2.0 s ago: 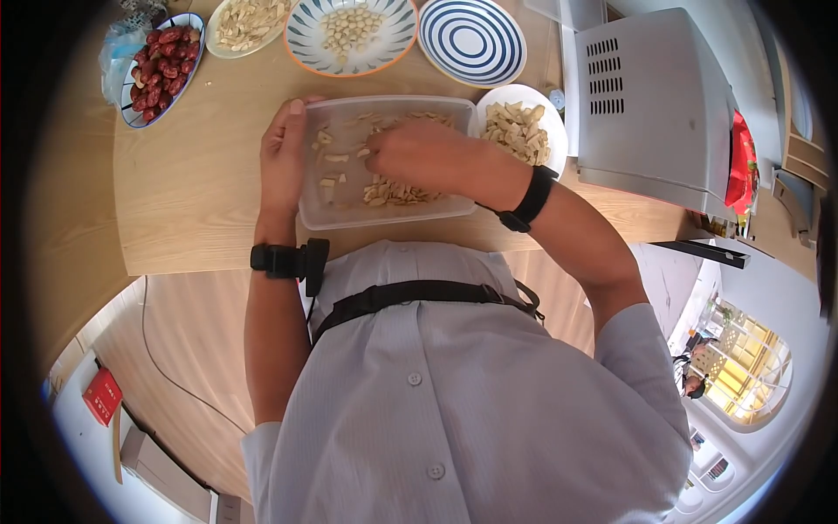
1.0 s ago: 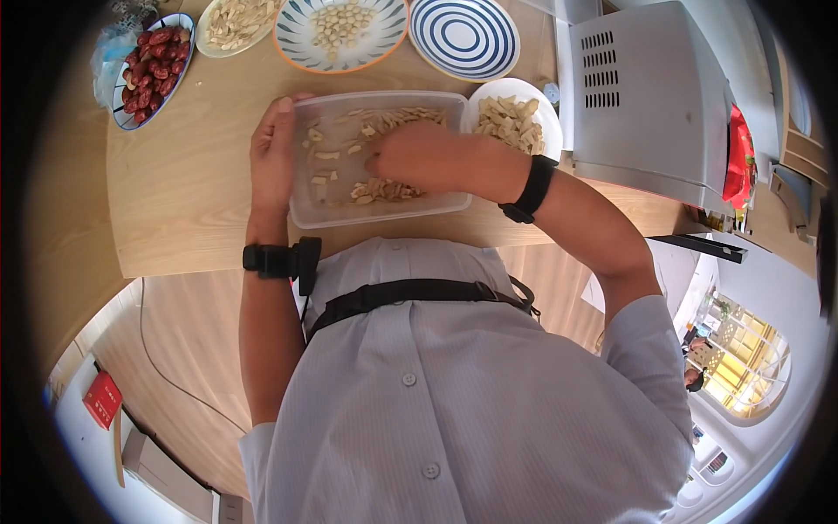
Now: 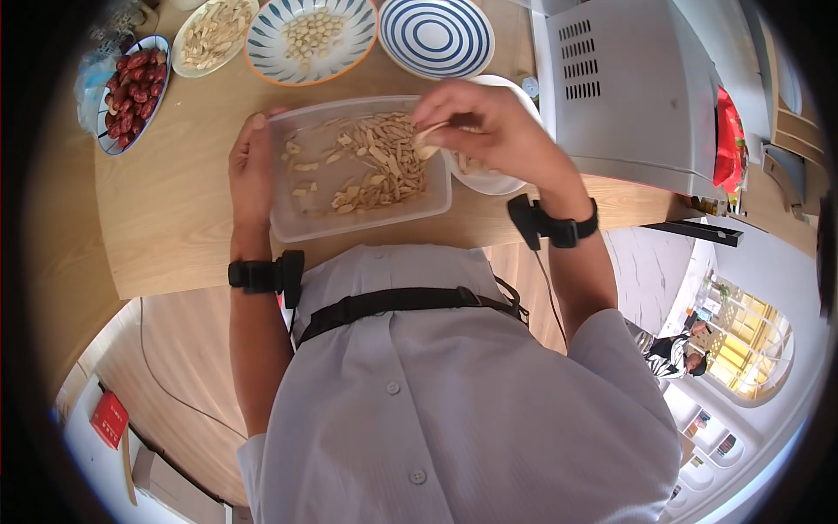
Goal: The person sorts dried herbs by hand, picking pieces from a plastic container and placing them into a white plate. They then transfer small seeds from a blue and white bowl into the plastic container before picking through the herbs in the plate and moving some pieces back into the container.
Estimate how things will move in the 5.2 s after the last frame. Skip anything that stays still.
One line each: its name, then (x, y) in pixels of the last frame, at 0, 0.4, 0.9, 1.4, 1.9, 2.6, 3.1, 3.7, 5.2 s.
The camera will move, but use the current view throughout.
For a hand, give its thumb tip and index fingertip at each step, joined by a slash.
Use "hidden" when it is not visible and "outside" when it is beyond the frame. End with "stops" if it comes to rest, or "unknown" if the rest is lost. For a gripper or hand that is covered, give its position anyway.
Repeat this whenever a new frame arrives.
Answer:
right hand: (431, 134)/(420, 124) (519, 127)/(515, 118) (388, 165)/(376, 155) (388, 163)/(375, 159) (377, 164)/(375, 159) (519, 125)/(518, 117) (350, 157)/(341, 148) (374, 146)/(371, 141) (395, 166)/(376, 135)

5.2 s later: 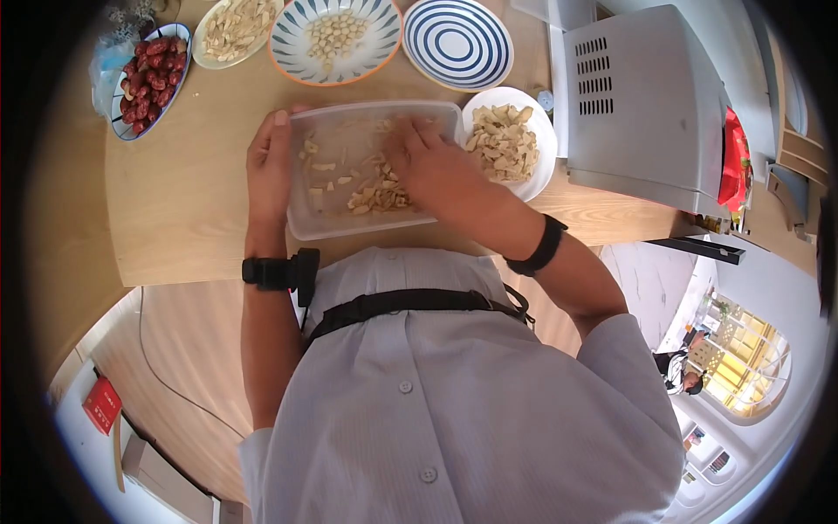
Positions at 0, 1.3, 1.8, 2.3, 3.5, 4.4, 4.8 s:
handful of dried herb pieces: hidden hidden (342, 177) (343, 175) (359, 172) (351, 160) (338, 175)
left hand: (282, 114)/(308, 112) (334, 126)/(361, 133) (328, 132)/(358, 131) (333, 132)/(362, 131) (348, 135)/(377, 134) (334, 130)/(377, 121) (330, 138)/(359, 130)
right hand: (413, 172)/(395, 140) (405, 173)/(385, 159) (374, 177)/(346, 156) (371, 178)/(360, 147) (397, 150)/(385, 134) (433, 103)/(418, 83) (380, 172)/(355, 148)

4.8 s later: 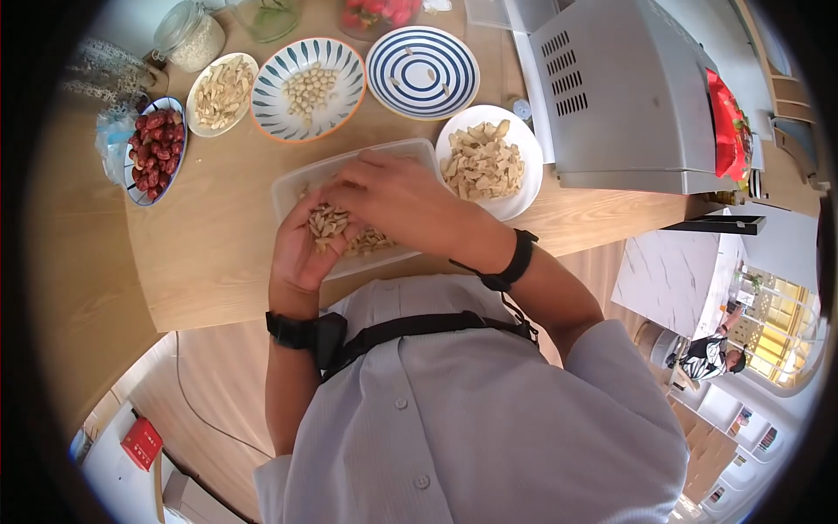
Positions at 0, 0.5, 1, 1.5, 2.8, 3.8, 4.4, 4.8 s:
left hand: (315, 189)/(339, 178) (318, 191)/(338, 182) (319, 188)/(345, 179) (319, 184)/(360, 172) (312, 190)/(334, 177) (317, 184)/(360, 169) (310, 183)/(354, 167) (307, 182)/(343, 173)
right hand: (360, 215)/(333, 197) (359, 210)/(341, 197) (359, 201)/(344, 188) (393, 134)/(390, 127) (355, 211)/(334, 195) (384, 143)/(373, 139) (422, 76)/(416, 70) (368, 174)/(344, 156)

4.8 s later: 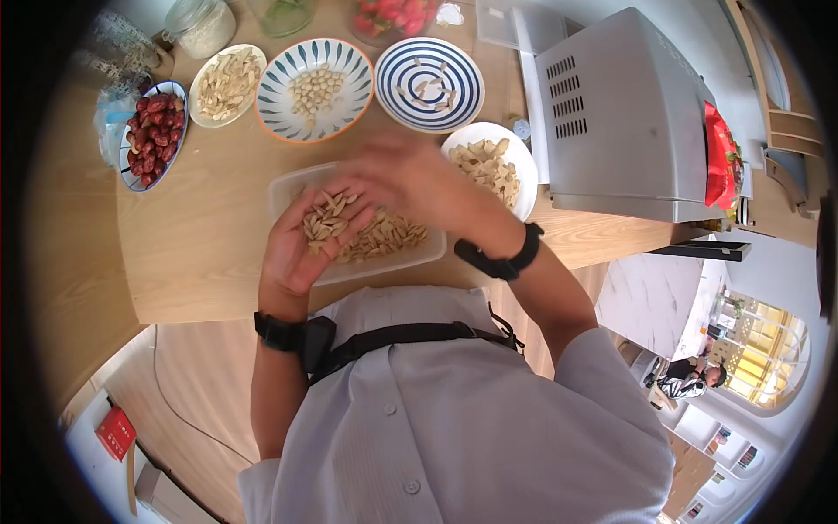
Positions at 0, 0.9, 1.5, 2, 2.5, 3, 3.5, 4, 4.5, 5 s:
handful of dried herb pieces: (326, 220) (316, 236) (318, 231) (328, 224) (329, 224) (322, 230) (318, 245) (315, 243) (327, 232) (333, 227)
thin dried herb piece: hidden hidden hidden (380, 143) (432, 84) hidden hidden hidden hidden hidden
left hand: (308, 185)/(345, 179) (305, 185)/(330, 184) (305, 185)/(330, 188) (312, 181)/(363, 178) (311, 182)/(363, 177) (288, 182)/(340, 182) (287, 183)/(330, 187) (292, 183)/(334, 185) (302, 183)/(346, 176) (305, 180)/(363, 176)
right hand: (371, 183)/(349, 162) (344, 232)/(329, 217) (346, 230)/(329, 218) (392, 138)/(389, 131) (443, 84)/(438, 79) (351, 219)/(330, 205) (336, 241)/(320, 228) (332, 240)/(319, 227) (342, 212)/(326, 204) (422, 105)/(417, 98)

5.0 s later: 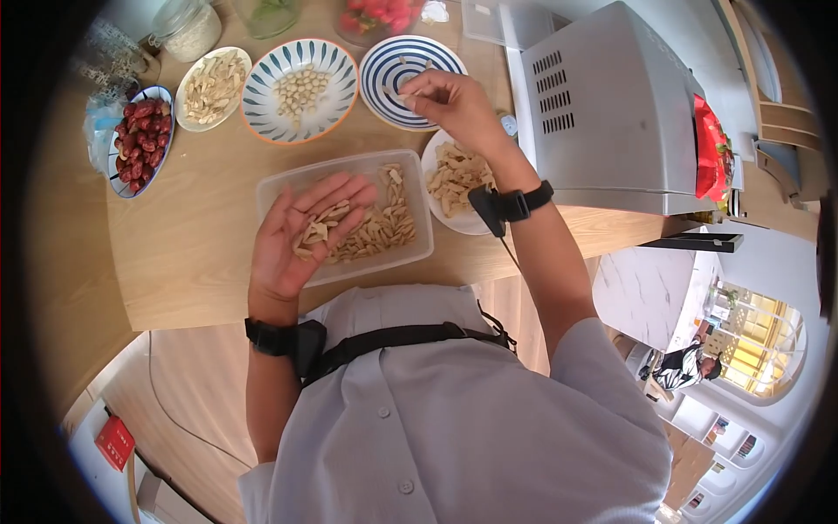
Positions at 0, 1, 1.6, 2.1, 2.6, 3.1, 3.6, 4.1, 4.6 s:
handful of dried herb pieces: (319, 228) (311, 235) (314, 235) (310, 237) (311, 235) (312, 236) (310, 236) (310, 238) (305, 241)
left hand: (290, 182)/(348, 176) (279, 185)/(330, 180) (286, 185)/(328, 182) (287, 180)/(350, 177) (284, 181)/(346, 173) (280, 186)/(338, 180) (286, 182)/(346, 174) (261, 184)/(330, 180) (268, 181)/(331, 178)
right hand: (407, 103)/(402, 96) (337, 237)/(321, 215) (339, 230)/(310, 205) (376, 143)/(371, 139) (418, 80)/(411, 68) (351, 209)/(341, 196) (421, 87)/(417, 82) (333, 229)/(311, 215) (318, 245)/(311, 228)

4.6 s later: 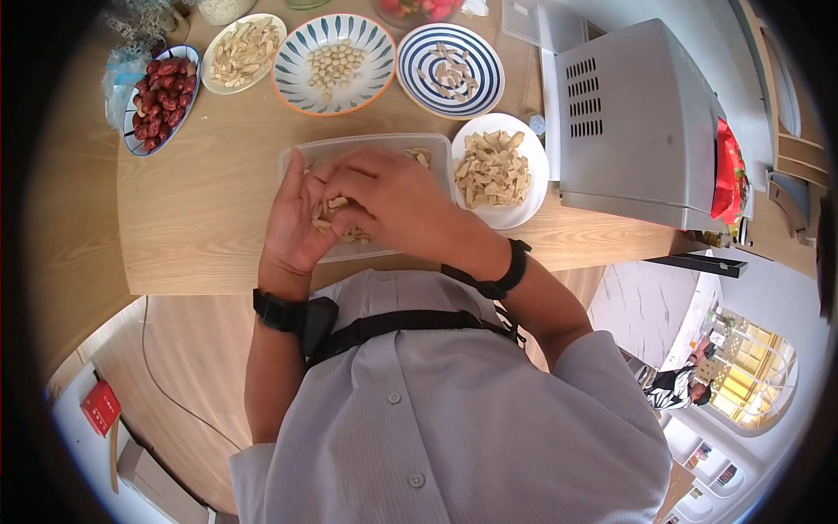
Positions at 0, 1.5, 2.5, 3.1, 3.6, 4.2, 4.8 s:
left hand: (295, 148)/(362, 153) (297, 155)/(362, 163) (305, 145)/(381, 152) (281, 148)/(361, 151) (294, 148)/(375, 153) (296, 148)/(377, 154) (297, 145)/(371, 147)
right hand: (343, 219)/(338, 200) (349, 222)/(334, 213) (464, 69)/(462, 65) (329, 223)/(315, 206) (337, 220)/(328, 206) (338, 216)/(329, 203) (454, 75)/(448, 67)

